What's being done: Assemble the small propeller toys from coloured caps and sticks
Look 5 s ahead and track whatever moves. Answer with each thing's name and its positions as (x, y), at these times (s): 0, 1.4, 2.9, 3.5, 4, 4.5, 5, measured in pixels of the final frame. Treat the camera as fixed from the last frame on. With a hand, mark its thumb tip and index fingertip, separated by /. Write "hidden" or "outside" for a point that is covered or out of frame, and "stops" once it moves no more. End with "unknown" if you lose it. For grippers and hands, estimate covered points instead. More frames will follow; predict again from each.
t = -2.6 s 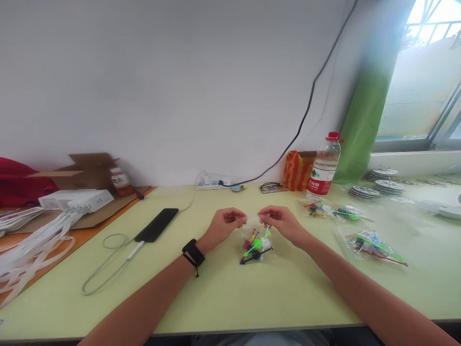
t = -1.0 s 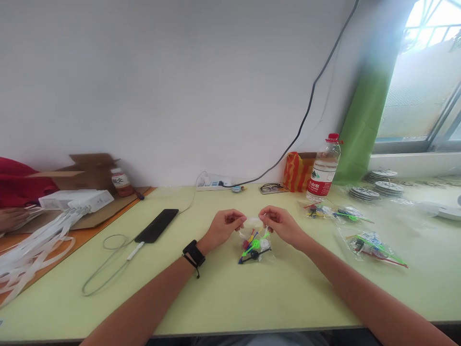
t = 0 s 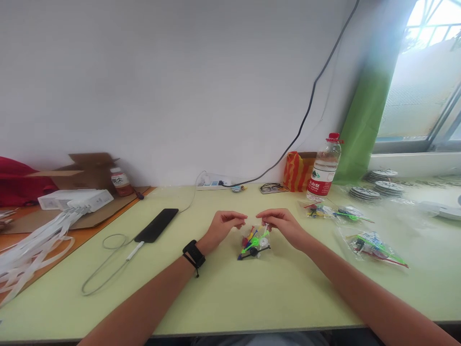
clear plastic bag of toy parts: (255, 240) (249, 252) (269, 225) (258, 217) (258, 216) (274, 208) (288, 206)
left hand: (246, 221)/(248, 219) (250, 228)/(246, 235) (246, 230)/(239, 237) (246, 229)/(244, 223) (246, 232)/(246, 228) (246, 233)/(246, 234) (252, 241)/(249, 220)
right hand: (262, 218)/(257, 220) (254, 232)/(267, 238) (279, 206)/(281, 212) (269, 213)/(269, 211) (264, 226)/(261, 217) (268, 225)/(270, 212) (262, 236)/(260, 217)

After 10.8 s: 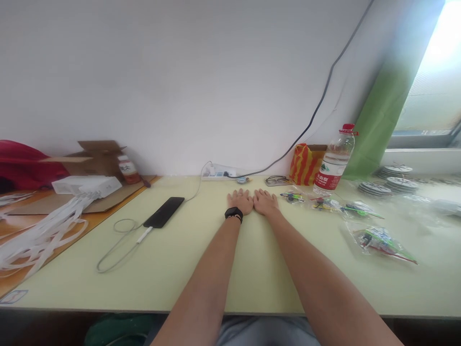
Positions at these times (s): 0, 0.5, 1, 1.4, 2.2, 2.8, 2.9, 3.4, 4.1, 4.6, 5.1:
clear plastic bag of toy parts: (293, 197) (293, 197) (293, 197) (293, 197) (284, 196) (253, 216) (253, 214) (253, 212) (256, 204) (250, 200) (247, 206)
left hand: (251, 198)/(249, 192) (251, 198)/(248, 192) (251, 198)/(248, 192) (253, 201)/(251, 194) (250, 213)/(249, 196) (248, 215)/(256, 203) (249, 215)/(256, 201) (252, 208)/(256, 201) (249, 196)/(250, 197) (243, 189)/(238, 198) (238, 194)/(235, 192)

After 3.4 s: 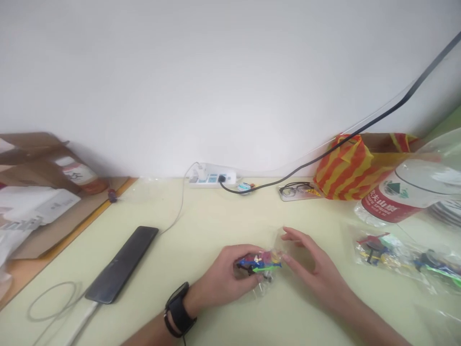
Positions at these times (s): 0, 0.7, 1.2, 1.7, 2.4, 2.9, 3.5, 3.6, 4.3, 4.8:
clear plastic bag of toy parts: (264, 262) (268, 247) (259, 245) (255, 265) (235, 239) (245, 219) (248, 222) (247, 212) (248, 205) (252, 209)
black stick: hidden (249, 243) (246, 237) (244, 246) (242, 276) (242, 276) (227, 266) (224, 253) (213, 242) (208, 241)
white stick: hidden hidden hidden (256, 284) (249, 322) stops
blue stick: hidden hidden hidden (264, 276) (244, 263) (244, 263) (244, 263) (244, 263) (244, 263) (235, 271)
black cap: hidden hidden hidden (238, 264) (225, 307) (225, 307) (217, 285) (216, 280) (208, 260) (202, 261)
white cap: hidden (264, 258) hidden hidden (250, 313) stops
green cap: hidden hidden (266, 291) (273, 324) (246, 334) stops
blue cap: hidden hidden hidden (264, 323) outside stops
left hand: (264, 279)/(270, 258) (259, 252)/(258, 238) (249, 250)/(238, 253) (238, 262)/(234, 242) (214, 229)/(216, 202) (224, 226)/(221, 207) (238, 271)/(232, 264) (236, 260)/(229, 254) (218, 241)/(221, 237) (211, 239)/(214, 232)
right hand: (286, 254)/(285, 231) (295, 252)/(292, 253) (293, 223)/(285, 240) (272, 246)/(269, 253) (274, 244)/(265, 253) (252, 291)/(243, 257) (261, 251)/(262, 255) (261, 238)/(263, 242) (263, 230)/(256, 215) (237, 261)/(235, 259)

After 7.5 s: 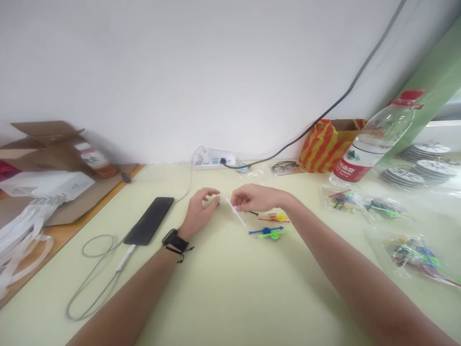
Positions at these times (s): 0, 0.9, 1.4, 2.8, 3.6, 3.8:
white stick: (236, 211) (232, 204) (245, 204) stops
red stick: (274, 220) (274, 220) (274, 220) (274, 203) (264, 208) (264, 208)
yellow stick: (275, 216) (275, 216) (275, 216) (277, 204) (269, 213) (270, 216)
white cap: (235, 207) (227, 197) (227, 203) (219, 204) stops
left hand: (219, 198)/(221, 195) (231, 202)/(231, 197) (231, 208)/(230, 205) (228, 206)/(227, 201) stops
right hand: (239, 213)/(236, 212) (231, 200)/(231, 198) (245, 204)/(240, 195) (272, 197)/(267, 200) (262, 203)/(259, 200) (263, 206)/(263, 200)

